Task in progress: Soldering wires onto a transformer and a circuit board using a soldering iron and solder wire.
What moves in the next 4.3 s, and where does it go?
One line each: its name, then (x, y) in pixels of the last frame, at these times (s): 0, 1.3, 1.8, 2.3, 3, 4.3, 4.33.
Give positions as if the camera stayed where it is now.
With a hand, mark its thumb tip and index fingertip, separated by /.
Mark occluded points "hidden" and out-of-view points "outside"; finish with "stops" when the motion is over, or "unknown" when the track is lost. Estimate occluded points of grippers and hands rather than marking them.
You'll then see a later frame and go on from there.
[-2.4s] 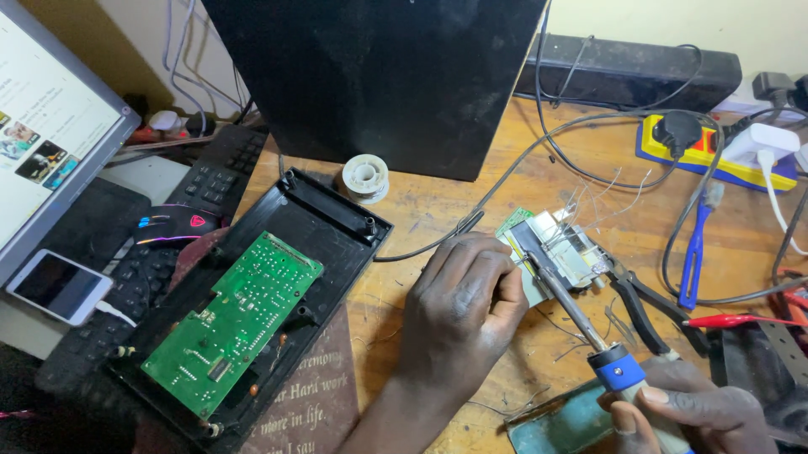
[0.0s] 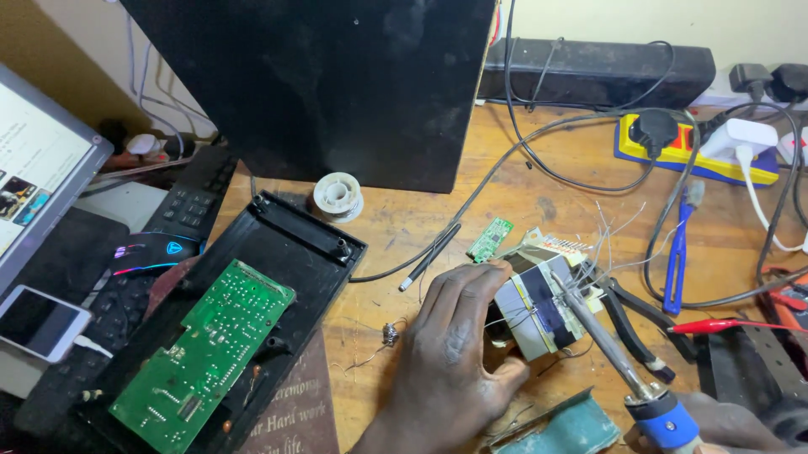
blue and grey soldering iron: hidden hidden (804, 426) outside outside outside outside
transformer with wire leads: (540, 305) (542, 304) (531, 285) (531, 288) (551, 311) (526, 300) (527, 302)
left hand: (508, 351)/(505, 270) (516, 351)/(505, 260) (524, 336)/(489, 251) (553, 349)/(484, 279) (533, 362)/(487, 278) (492, 343)/(529, 229) (494, 344)/(529, 230)

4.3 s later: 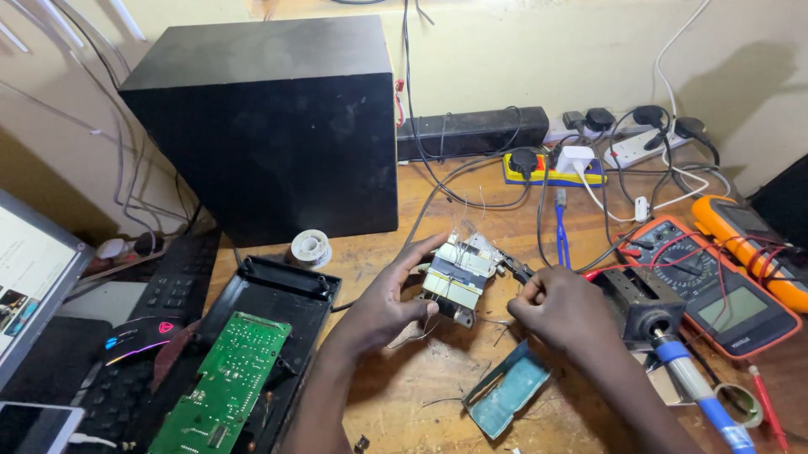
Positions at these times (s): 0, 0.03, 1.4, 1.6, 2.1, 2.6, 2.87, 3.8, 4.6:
transformer with wire leads: (457, 276) (458, 277) (474, 266) stops
left hand: (443, 309)/(448, 232) (444, 310)/(448, 233) (487, 299)/(444, 256) (486, 296)/(443, 256) (480, 296)/(443, 257) (476, 296)/(442, 258) (476, 298)/(443, 257) (465, 268)/(432, 241) (464, 266)/(439, 238)
right hand: (523, 303)/(528, 307) (525, 300)/(528, 304) (500, 289)/(496, 275) (497, 289)/(492, 278) stops

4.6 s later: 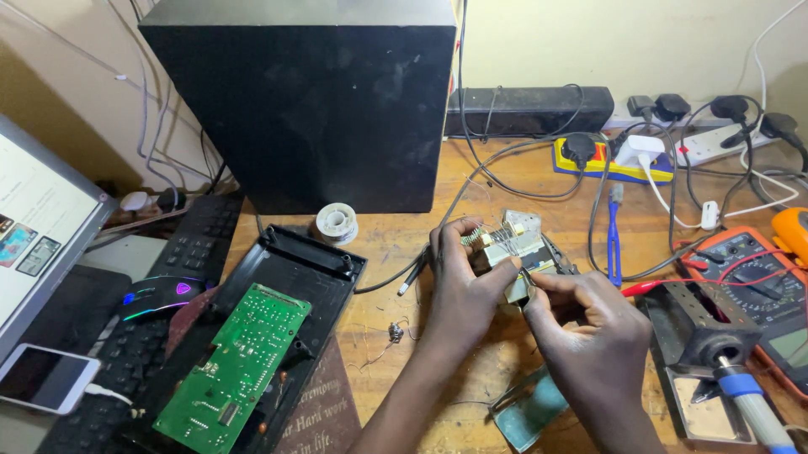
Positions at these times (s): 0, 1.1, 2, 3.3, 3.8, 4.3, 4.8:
right hand: (540, 292)/(536, 278) (535, 298)/(531, 295) (534, 294)/(536, 301) (535, 297)/(533, 297) (543, 305)/(536, 300) (543, 292)/(537, 281) (536, 276)/(537, 278)

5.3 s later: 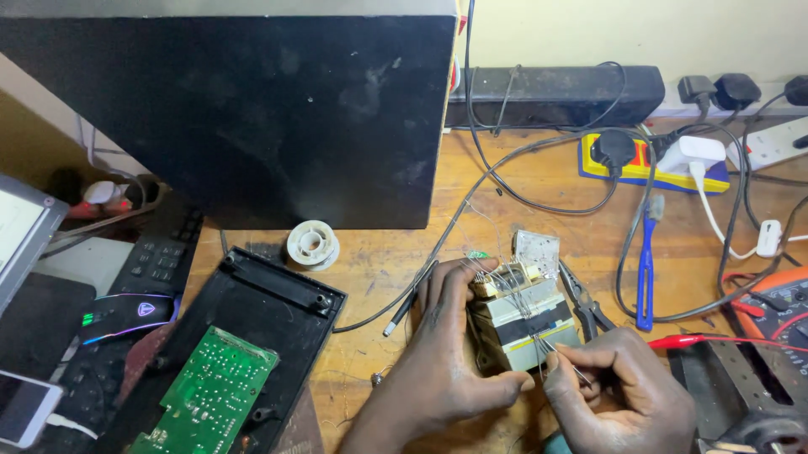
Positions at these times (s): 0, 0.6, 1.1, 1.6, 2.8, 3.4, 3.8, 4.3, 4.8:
left hand: (521, 381)/(498, 268) (517, 380)/(500, 273) (517, 377)/(500, 272) (522, 382)/(499, 274) (523, 324)/(498, 278) stops

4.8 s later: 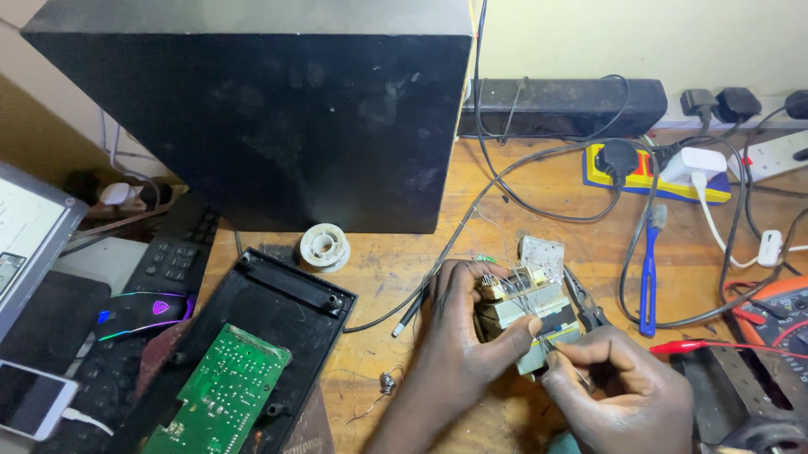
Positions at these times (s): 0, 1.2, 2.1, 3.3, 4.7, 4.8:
transformer with wire leads: (535, 322) (535, 344) (538, 347) (537, 336) (551, 360) (553, 364)
left hand: (530, 328)/(507, 280) (518, 401)/(514, 300) (524, 402)/(517, 299) (529, 395)/(518, 293) (550, 436)/(508, 278) (547, 420)/(510, 282)
right hand: (555, 354)/(560, 363) (598, 337)/(602, 327) (597, 333)/(600, 330) (572, 349)/(557, 336) (609, 380)/(594, 355) (616, 387)/(602, 362)

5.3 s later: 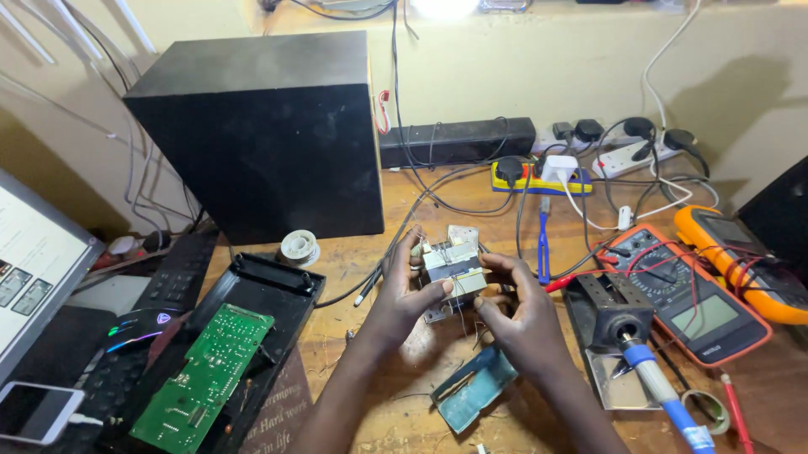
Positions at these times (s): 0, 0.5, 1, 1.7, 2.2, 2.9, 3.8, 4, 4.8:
left hand: (446, 285)/(418, 228) (449, 284)/(424, 235) (465, 280)/(418, 239) (458, 322)/(420, 234) (431, 322)/(418, 244) (431, 323)/(422, 245) (433, 327)/(424, 244) (429, 328)/(423, 243) (428, 321)/(425, 233)
right hand: (478, 300)/(479, 269) (482, 297)/(476, 261) (485, 293)/(483, 260) (508, 286)/(504, 239) (485, 254)/(455, 220) (490, 287)/(454, 230) (481, 264)/(463, 243) (477, 268)/(464, 247) (487, 308)/(459, 239)

